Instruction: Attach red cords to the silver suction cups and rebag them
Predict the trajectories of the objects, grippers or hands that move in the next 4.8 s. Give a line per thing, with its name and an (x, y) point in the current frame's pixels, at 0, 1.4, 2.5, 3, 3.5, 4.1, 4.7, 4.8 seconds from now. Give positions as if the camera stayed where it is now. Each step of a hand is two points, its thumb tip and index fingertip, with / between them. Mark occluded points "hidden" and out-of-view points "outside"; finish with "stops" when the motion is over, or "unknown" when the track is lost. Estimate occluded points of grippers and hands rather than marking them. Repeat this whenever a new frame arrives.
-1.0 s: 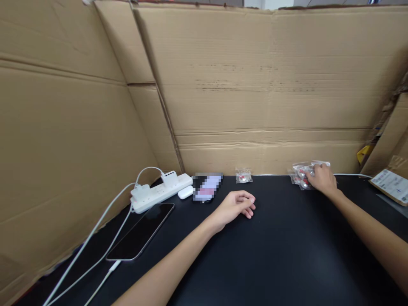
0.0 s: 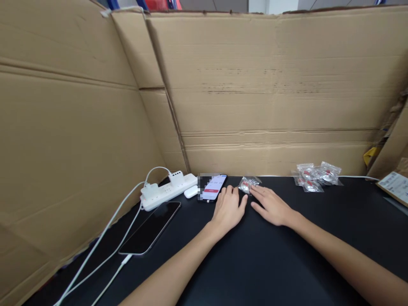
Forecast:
small clear zip bag: (249, 184) (265, 196) (241, 184) (246, 185) stops
silver suction cup disc: (247, 187) (260, 198) (274, 194) (271, 198) (266, 207) (263, 200) (262, 199) (263, 203)
silver suction cup disc: hidden (259, 197) (273, 194) (270, 198) (270, 207) (287, 200) (281, 201) (284, 202)
red cord loop: hidden (261, 196) (277, 198) (273, 200) (264, 210) (266, 201) (279, 194) (278, 200)
red cord loop: hidden (259, 196) (275, 198) (271, 200) hidden hidden hidden hidden
left hand: (246, 195)/(243, 194) (262, 197)/(257, 190) (238, 188)/(232, 190) (252, 192)/(249, 182) (270, 215)/(270, 201) (264, 199)/(265, 191) (267, 207)/(261, 196) (266, 212)/(260, 200)
right hand: (252, 204)/(248, 190) (272, 200)/(269, 198) (279, 192)/(278, 192) (274, 195)/(274, 199) (272, 196)/(271, 203) (277, 197)/(274, 197) (278, 197)/(281, 198) (279, 202)/(281, 203)

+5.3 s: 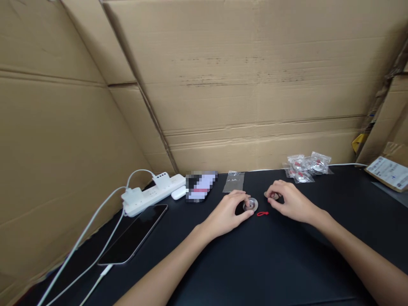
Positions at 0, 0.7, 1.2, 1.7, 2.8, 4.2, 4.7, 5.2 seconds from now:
silver suction cup disc: (270, 195) (267, 206) (264, 205) (263, 204) (264, 201) (258, 200) (253, 197) (265, 193)
red cord loop: hidden hidden (264, 206) (263, 206) (261, 214) stops
left hand: (254, 212)/(251, 210) (265, 230)/(269, 200) (265, 232)/(266, 199) (265, 232)/(265, 197) (252, 205)/(256, 195) (259, 203)/(259, 207) (251, 196)/(255, 197) (248, 196)/(252, 199)
right hand: (271, 200)/(269, 203) (267, 201)/(265, 204) (267, 202)/(266, 208) (267, 199)/(267, 202) (266, 202)/(267, 201) (256, 199)/(260, 203) (260, 193)/(261, 199) (267, 190)/(268, 196)

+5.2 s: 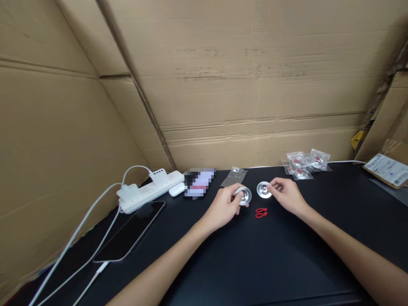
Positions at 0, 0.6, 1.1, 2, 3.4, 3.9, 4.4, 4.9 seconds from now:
silver suction cup disc: (244, 196) (240, 195) (245, 196) (257, 198) (255, 196) (253, 199) (254, 200) (257, 198)
red cord loop: (261, 210) (260, 211) (256, 201) (259, 196) (263, 197) (261, 200) (255, 201) (256, 197)
left hand: (247, 192)/(251, 196) (244, 193)/(244, 195) (249, 196)/(250, 194) (259, 202)/(264, 201) (255, 196)/(257, 198) (257, 200)/(255, 202) (259, 200)/(256, 202) (252, 191)/(255, 195)
right hand: (266, 186)/(267, 192) (264, 206)/(263, 209) (259, 203)/(258, 206) (259, 197)/(257, 201) (260, 197)/(254, 199) (258, 201)/(254, 204) (251, 210)/(251, 190) (253, 208)/(251, 191)

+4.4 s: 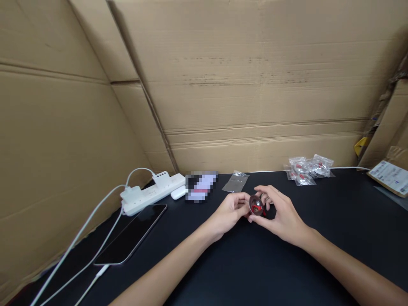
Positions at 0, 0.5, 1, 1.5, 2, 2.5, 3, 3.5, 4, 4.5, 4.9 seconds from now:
silver suction cup disc: (256, 205) (259, 203) (242, 202) (241, 205) (249, 207) hidden hidden hidden hidden hidden (242, 205)
silver suction cup disc: hidden hidden hidden (267, 197) (256, 218) (252, 200) (257, 201) (258, 203) (252, 203) (252, 208) (260, 198)
red cord loop: (265, 214) (263, 210) (261, 208) (260, 210) (258, 213) (259, 202) (260, 202) (265, 204) (258, 204) (250, 206) (258, 198)
red cord loop: (258, 207) (258, 203) (242, 201) (242, 204) hidden hidden hidden hidden hidden hidden hidden
left hand: (261, 205)/(258, 207) (254, 196)/(257, 200) (246, 200)/(245, 206) (243, 202)/(247, 197) (255, 209)/(255, 211) (255, 197)/(254, 201) (260, 203)/(261, 204) (262, 206)/(264, 208) (260, 202)/(254, 208) (253, 200)/(251, 204) (243, 200)/(243, 198)
right hand: (253, 216)/(253, 195) (255, 213)/(253, 196) (261, 208)/(260, 207) (271, 195)/(270, 199) (259, 208)/(257, 214) (259, 201)/(255, 204) (262, 201)/(257, 205) (264, 203)/(261, 209) (256, 209)/(253, 203) (255, 212)/(250, 205) (260, 196)/(257, 197)

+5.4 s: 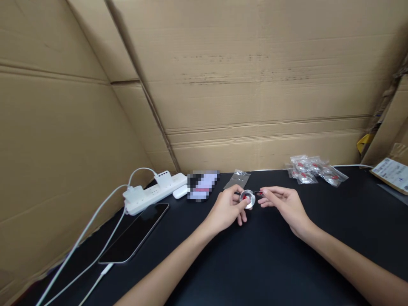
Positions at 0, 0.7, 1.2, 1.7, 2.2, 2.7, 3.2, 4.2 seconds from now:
silver suction cup disc: (247, 199) (253, 194) (255, 201) (254, 201) (256, 208) (255, 216) (251, 202) (256, 196)
silver suction cup disc: (259, 194) (256, 193) (256, 201) (255, 201) (257, 208) (256, 217) (253, 201) (256, 196)
red cord loop: (260, 195) (259, 186) (267, 196) (259, 199) (260, 208) (259, 220) (257, 203) (260, 197)
left hand: (254, 198)/(248, 199) (255, 194)/(260, 193) (255, 198)/(259, 190) (257, 201)/(261, 192) (259, 214)/(262, 192) (255, 220)/(263, 203) (250, 194)/(259, 196) (237, 190)/(231, 183)
right hand: (262, 191)/(260, 190) (260, 201)/(257, 191) (260, 199)/(259, 195) (259, 199)/(259, 200) (266, 206)/(262, 204) (262, 219)/(253, 217) (257, 204)/(258, 204) (260, 195)/(261, 200)

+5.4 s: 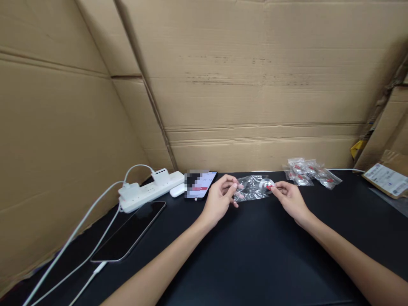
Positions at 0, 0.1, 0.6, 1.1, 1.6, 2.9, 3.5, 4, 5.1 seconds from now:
small clear zip bag: (251, 188) (253, 191) (256, 199) (253, 206) (249, 197) (257, 214) (262, 222) (260, 220) (306, 164)
silver suction cup disc: (266, 186) (263, 188) (258, 201) (250, 206) (247, 199) (259, 219) (264, 227) (261, 225) (309, 166)
silver suction cup disc: (266, 186) (263, 188) (258, 201) (250, 206) (247, 199) (259, 219) (264, 227) (261, 225) (309, 166)
red cord loop: (270, 188) (268, 190) (263, 201) hidden hidden (260, 216) (266, 224) (263, 220) hidden
left hand: (241, 183)/(239, 185) (244, 185)/(240, 186) (261, 205)/(260, 195) (263, 209)/(262, 199) (255, 197)/(246, 192) (253, 197)/(254, 198) (259, 205)/(256, 214) (254, 205)/(251, 214) (249, 194)/(251, 195)
right hand: (270, 186)/(271, 190) (267, 189)/(268, 193) (261, 200)/(262, 204) (260, 208)/(259, 218) (260, 198)/(263, 196) (263, 200)/(257, 202) (258, 204)/(260, 210) (265, 204)/(265, 210) (304, 159)/(307, 165)

